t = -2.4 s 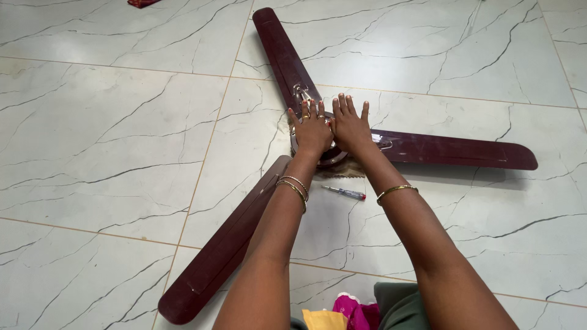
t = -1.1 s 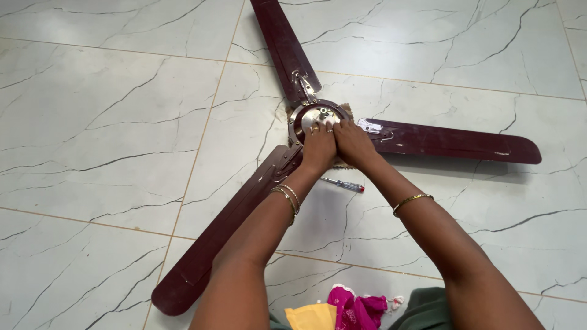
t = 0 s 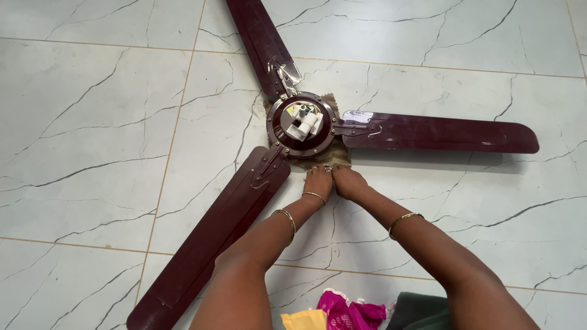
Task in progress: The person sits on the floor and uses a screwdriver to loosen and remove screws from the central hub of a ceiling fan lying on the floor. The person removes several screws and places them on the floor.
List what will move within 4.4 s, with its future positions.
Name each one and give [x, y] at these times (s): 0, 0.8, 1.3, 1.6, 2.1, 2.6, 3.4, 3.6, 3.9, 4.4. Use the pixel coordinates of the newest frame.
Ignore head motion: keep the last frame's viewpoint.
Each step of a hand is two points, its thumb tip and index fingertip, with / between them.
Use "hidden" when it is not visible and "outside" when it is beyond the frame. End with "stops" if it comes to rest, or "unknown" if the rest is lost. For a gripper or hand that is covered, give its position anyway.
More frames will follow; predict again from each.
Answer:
small screwdriver with red cap: [330, 170] [330, 147] [329, 128] [321, 112] [313, 121] [308, 128] [298, 137] [297, 136] [296, 136] [288, 136]
left hand: [325, 179]/[326, 172] [326, 164]/[327, 158] [318, 137]/[321, 135] [313, 119]/[313, 116] [308, 136]/[307, 124] [300, 139]/[300, 131] [282, 143]/[284, 143] [285, 155]/[277, 147] [296, 173]/[275, 151] [283, 166]/[277, 157]
right hand: [342, 185]/[337, 176] [340, 171]/[342, 165] [334, 133]/[335, 129] [320, 110]/[324, 111] [308, 117]/[313, 119] [301, 127]/[306, 129] [299, 131]/[304, 128] [298, 131]/[302, 130] [296, 130]/[301, 129] [286, 137]/[290, 131]

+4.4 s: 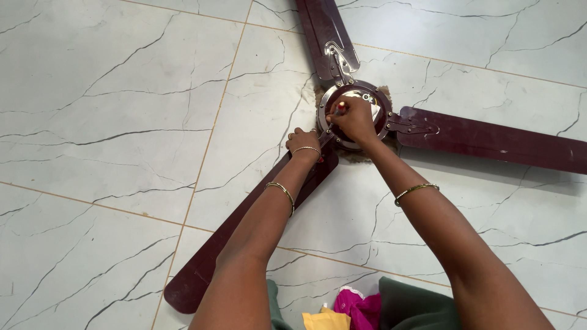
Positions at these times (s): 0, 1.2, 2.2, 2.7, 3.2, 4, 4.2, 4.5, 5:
right hand: [328, 119]/[333, 114] [343, 123]/[333, 126] [332, 118]/[341, 123] [335, 119]/[341, 121] [336, 125]/[338, 130] [342, 124]/[344, 123] [346, 125]/[345, 126] [334, 128]/[343, 132] [339, 132]/[348, 127]

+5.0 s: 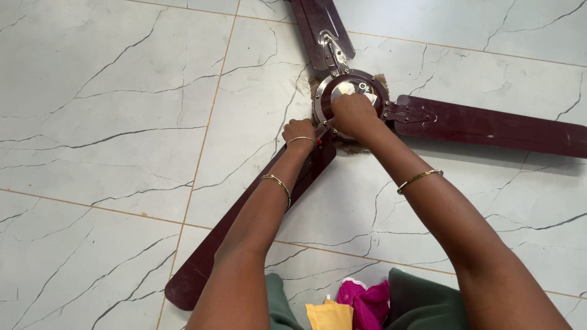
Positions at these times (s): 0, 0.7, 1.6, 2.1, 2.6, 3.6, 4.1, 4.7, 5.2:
left hand: [312, 130]/[308, 129] [315, 135]/[311, 127] [316, 136]/[310, 127] [318, 138]/[305, 126] [319, 136]/[307, 128] [321, 140]/[308, 128] [317, 135]/[308, 128] [321, 137]/[307, 129] [320, 140]/[308, 130]
right hand: [336, 123]/[345, 117] [330, 122]/[340, 123] [334, 117]/[345, 122] [336, 114]/[337, 111] [327, 119]/[345, 115] [329, 112]/[334, 112] [337, 108]/[337, 109] [342, 112]/[344, 110] [331, 115]/[337, 117]

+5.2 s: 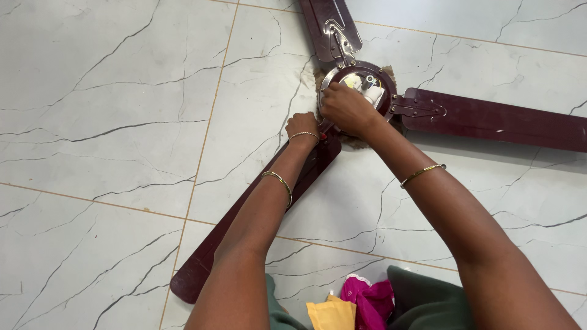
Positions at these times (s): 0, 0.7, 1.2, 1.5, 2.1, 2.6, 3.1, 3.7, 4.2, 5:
small screwdriver with red cap: [327, 110] [334, 112] [333, 112] [332, 111] [329, 108] [329, 103] [338, 104] [326, 112] [325, 111] [328, 104]
left hand: [323, 137]/[310, 126] [320, 131]/[310, 126] [317, 128]/[310, 125] [320, 131]/[310, 125] [321, 132]/[308, 127] [325, 135]/[311, 127] [320, 129]/[310, 127] [326, 137]/[310, 128] [323, 134]/[309, 128] [317, 123]/[311, 126]
right hand: [334, 112]/[340, 115] [344, 106]/[345, 105] [343, 105]/[345, 108] [342, 108]/[345, 108] [334, 107]/[341, 111] [328, 114]/[332, 112] [344, 107]/[344, 99] [337, 116]/[335, 114] [336, 117]/[330, 113] [333, 113]/[336, 109]

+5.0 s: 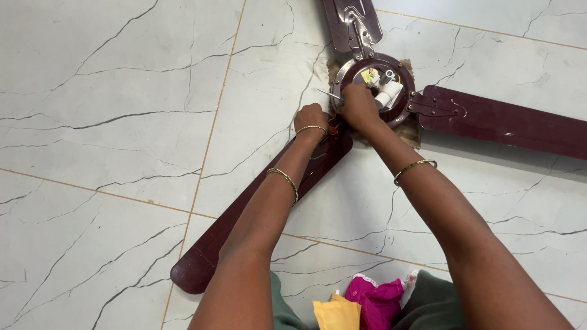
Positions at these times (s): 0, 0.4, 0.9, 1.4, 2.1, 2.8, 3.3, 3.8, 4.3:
small screwdriver with red cap: [338, 97] [334, 106] [334, 104] [339, 102] [352, 86] [348, 104] [344, 104] [347, 103] [342, 105]
left hand: [326, 118]/[320, 120] [335, 130]/[318, 121] stops
right hand: [343, 107]/[346, 103] [347, 111]/[345, 108] [346, 112]/[341, 109] [341, 112]/[347, 106] [357, 91]/[359, 83] [359, 99]/[360, 99] [354, 100]/[356, 101] [356, 98]/[351, 101] [348, 98]/[348, 96]

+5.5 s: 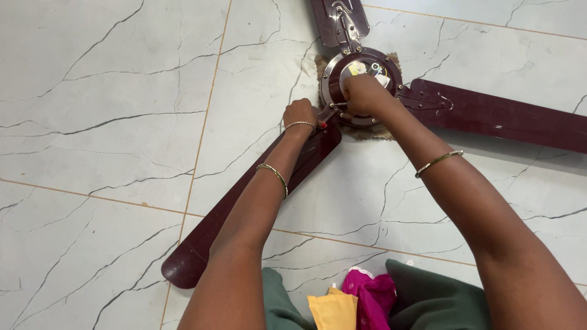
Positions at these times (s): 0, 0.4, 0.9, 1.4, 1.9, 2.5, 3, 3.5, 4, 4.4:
left hand: [326, 125]/[308, 119] [325, 127]/[308, 119] [325, 127]/[306, 119] [324, 125]/[307, 115] [319, 137]/[299, 126] stops
right hand: [352, 106]/[350, 99] [344, 101]/[344, 100] [349, 108]/[348, 100] [342, 103]/[342, 102] [350, 108]/[350, 105] [345, 111]/[350, 105] [350, 107]/[350, 108] stops

